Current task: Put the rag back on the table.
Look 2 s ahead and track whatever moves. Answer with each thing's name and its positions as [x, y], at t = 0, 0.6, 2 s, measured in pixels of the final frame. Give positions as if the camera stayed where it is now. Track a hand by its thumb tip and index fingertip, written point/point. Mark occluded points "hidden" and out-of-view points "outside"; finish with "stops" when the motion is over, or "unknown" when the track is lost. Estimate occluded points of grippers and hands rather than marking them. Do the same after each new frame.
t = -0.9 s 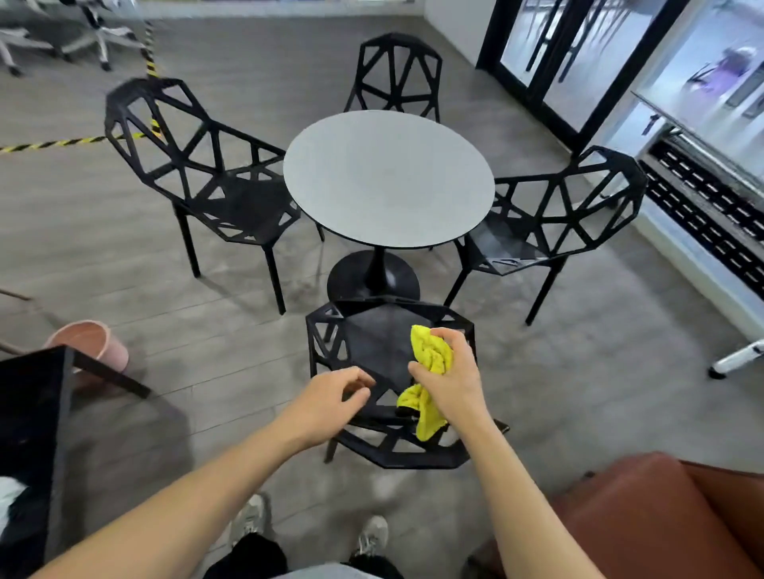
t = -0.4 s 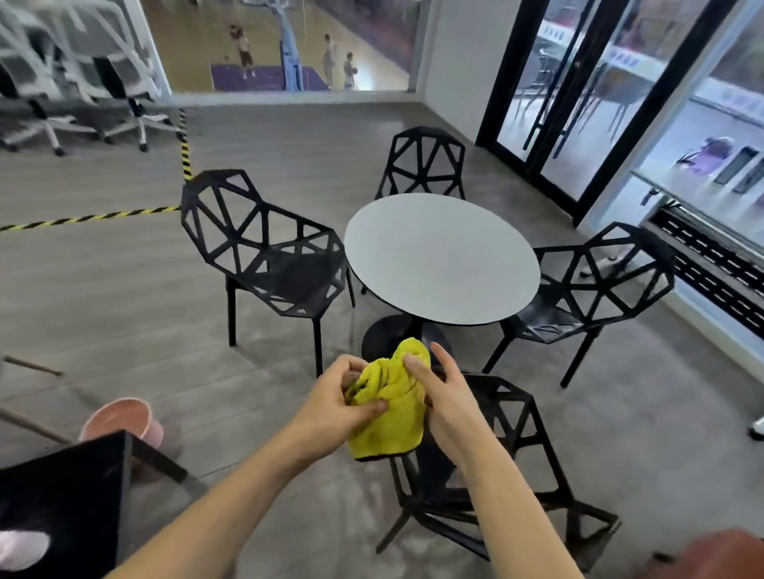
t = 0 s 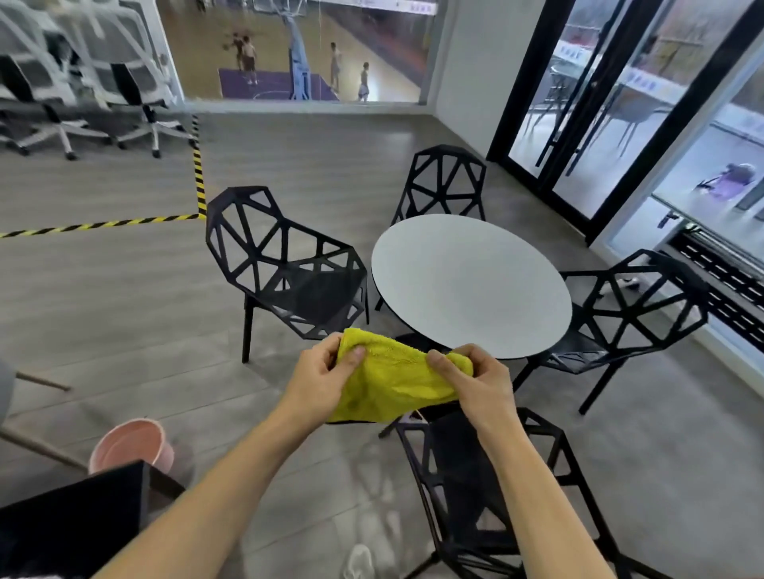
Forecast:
yellow rag: [392, 378] [384, 279] [407, 258]
left hand: [363, 348]/[367, 353] [373, 223]/[374, 245] [397, 238]/[389, 244]
right hand: [430, 354]/[442, 369] [403, 288]/[403, 289] [430, 265]/[430, 271]

